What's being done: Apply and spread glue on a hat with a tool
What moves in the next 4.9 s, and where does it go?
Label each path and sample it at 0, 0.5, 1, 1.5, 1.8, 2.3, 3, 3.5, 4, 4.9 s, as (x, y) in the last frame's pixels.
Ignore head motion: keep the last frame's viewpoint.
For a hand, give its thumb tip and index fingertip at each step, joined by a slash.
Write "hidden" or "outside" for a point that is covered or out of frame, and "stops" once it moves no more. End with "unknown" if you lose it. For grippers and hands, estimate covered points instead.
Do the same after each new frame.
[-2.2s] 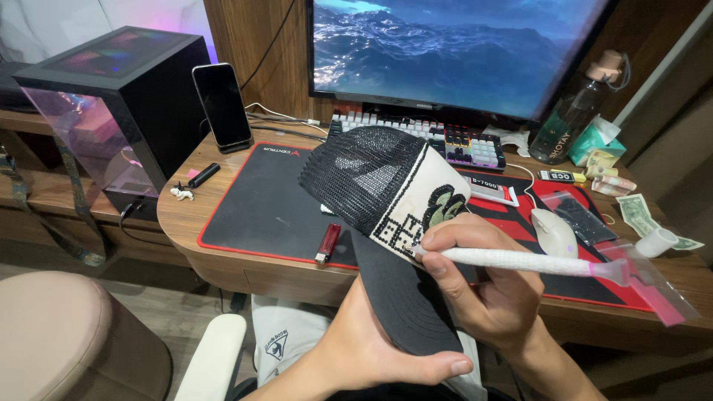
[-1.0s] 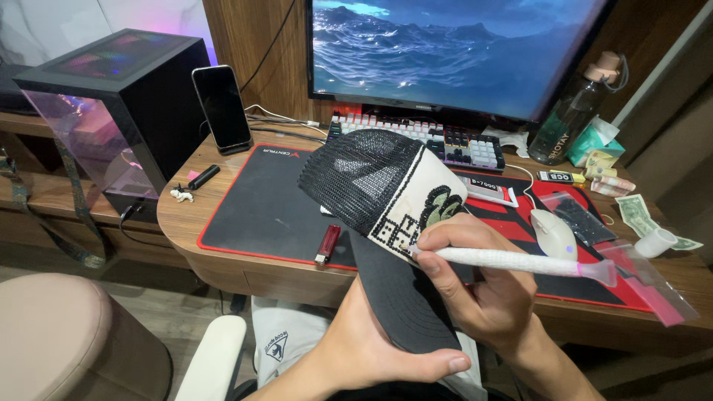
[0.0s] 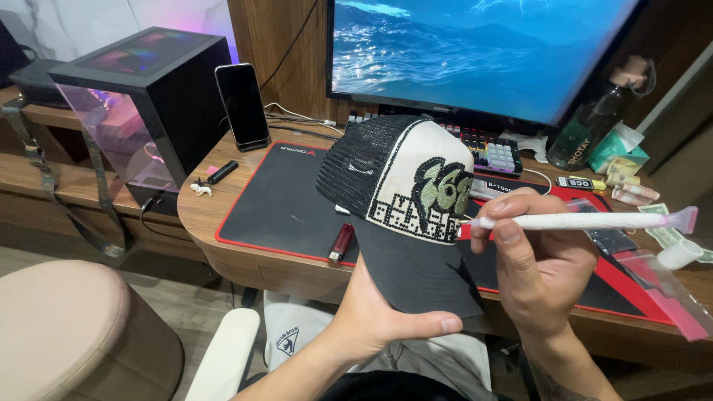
black and white trucker cap: (403, 203) (400, 197) (376, 189) (334, 172) (304, 157) (298, 152) (298, 152) (299, 154) (304, 158) (394, 195)
white pen tool with pink end: (579, 221) (581, 215) (556, 190) (499, 179) (468, 180) (440, 157) (434, 159) (425, 164) (441, 156) (531, 257)
left hand: (453, 321)/(422, 224) (447, 308)/(406, 220) (438, 285)/(385, 213) (411, 261)/(355, 205) (397, 236)/(327, 180) (393, 229)/(319, 176) (393, 228)/(313, 175) (389, 228)/(325, 179) (394, 232)/(329, 180) (475, 332)/(424, 220)
right hand: (502, 221)/(498, 218) (505, 213)/(504, 211) (490, 186)/(488, 183) (454, 177)/(456, 174) (436, 181)/(435, 187) (411, 163)/(416, 166) (405, 167)/(408, 169) (398, 178)/(401, 177) (406, 164)/(406, 163) (448, 243)/(448, 236)

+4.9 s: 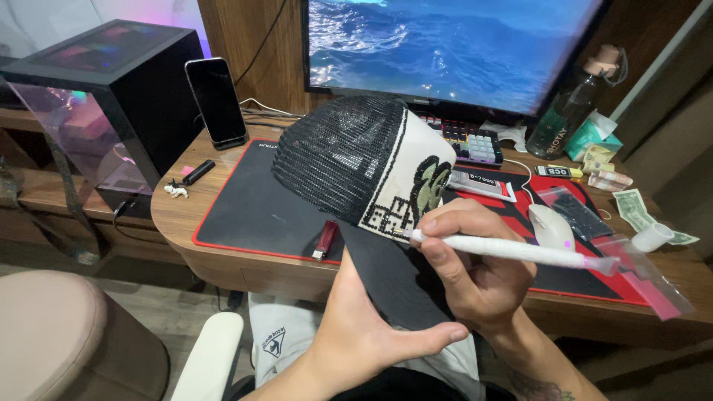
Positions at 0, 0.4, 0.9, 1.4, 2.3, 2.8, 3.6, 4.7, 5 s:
black and white trucker cap: (373, 192) (373, 192) (375, 191) (377, 191) (377, 192) (378, 192) (378, 191) (373, 181) (349, 170)
white pen tool with pink end: (513, 251) (510, 261) (509, 267) (518, 263) (506, 263) (506, 271) (518, 262) (511, 201) (464, 204)
left hand: (458, 329)/(405, 216) (460, 334)/(408, 222) (462, 334)/(410, 225) (461, 336)/(408, 218) (459, 333)/(410, 222) (460, 333)/(410, 224) (459, 335)/(408, 220) (410, 274)/(376, 212) (388, 252)/(361, 207)
right hand: (430, 239)/(430, 232) (427, 246)/(428, 233) (427, 249)/(428, 238) (435, 245)/(435, 235) (427, 247)/(428, 233) (424, 254)/(425, 241) (439, 249)/(434, 238) (459, 183)/(448, 173) (433, 196)/(429, 180)

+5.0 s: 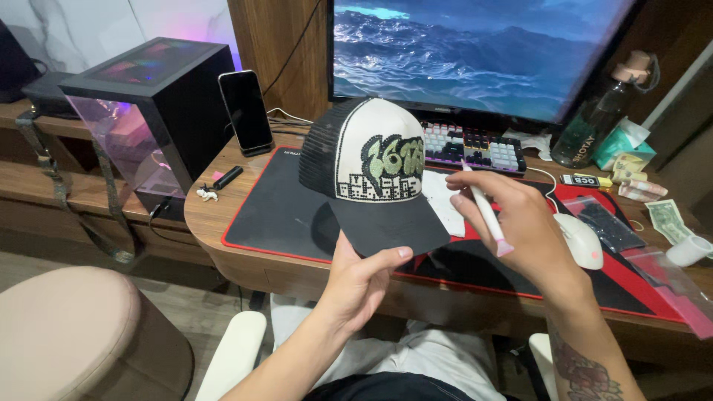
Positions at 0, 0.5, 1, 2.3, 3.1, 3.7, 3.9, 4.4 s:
black and white trucker cap: (371, 175) (360, 165) (355, 160) (397, 165) (369, 157) (387, 159) (393, 159) (393, 160)
white pen tool with pink end: (485, 209) (465, 231) (463, 241) (453, 258) (461, 233) (464, 237) (461, 244) (452, 245)
left hand: (407, 255)/(382, 211) (395, 244)/(369, 200) (401, 246)/(374, 196) (382, 236)/(351, 171) (410, 241)/(321, 177) (396, 236)/(342, 168) (390, 240)/(354, 171) (383, 241)/(356, 173)
right hand: (453, 201)/(450, 186) (446, 232)/(431, 199) (440, 236)/(426, 201) (444, 245)/(418, 230) (450, 203)/(435, 208) (447, 199)/(435, 208) (441, 220)/(427, 215) (441, 227)/(421, 214)

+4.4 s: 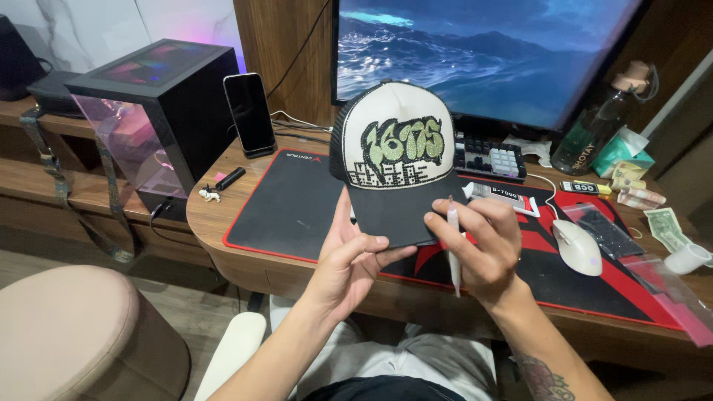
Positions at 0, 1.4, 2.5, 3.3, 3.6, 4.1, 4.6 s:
black and white trucker cap: (396, 164) (385, 150) (347, 161) (325, 150) (332, 151) (324, 148) (379, 180)
white pen tool with pink end: (453, 247) (491, 205) (443, 224) (458, 256) (465, 258) stops
B-7000 glue tube: (504, 197) (504, 197) (504, 197) (504, 197) (504, 197) (504, 197) (482, 191)
left hand: (384, 243)/(358, 176) (369, 239)/(345, 168) (394, 245)/(377, 198) (389, 227)/(357, 187) (399, 224)/(361, 197) (384, 230)/(353, 195) (428, 280)/(415, 255)
right hand: (442, 230)/(422, 217) (455, 197)/(438, 192) (406, 217)/(398, 215) (472, 261)/(464, 245) (486, 252)/(479, 236) (489, 233)/(485, 216) (480, 200)/(472, 172)

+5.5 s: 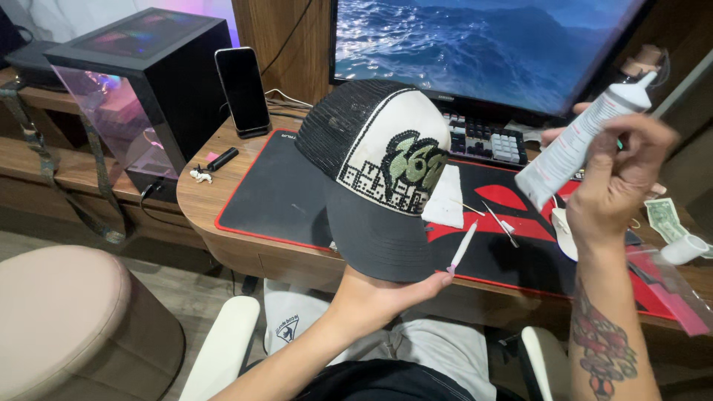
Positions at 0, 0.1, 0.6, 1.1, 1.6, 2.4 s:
black and white trucker cap: (377, 176) (379, 177) (373, 175) (395, 183) (409, 190) (426, 195)
B-7000 glue tube: (579, 139) (570, 148) (538, 172) (649, 172) (641, 219) (636, 290)
left hand: (446, 278)/(435, 266) (448, 280)/(434, 273) (437, 269)/(420, 254) (435, 272)/(423, 228) (407, 275)/(396, 216) (445, 325)/(452, 255)
right hand: (601, 131)/(613, 128) (585, 137)/(580, 136) (539, 187)/(569, 99) (595, 175)/(602, 113) (573, 223)/(543, 160) (496, 260)/(514, 219)

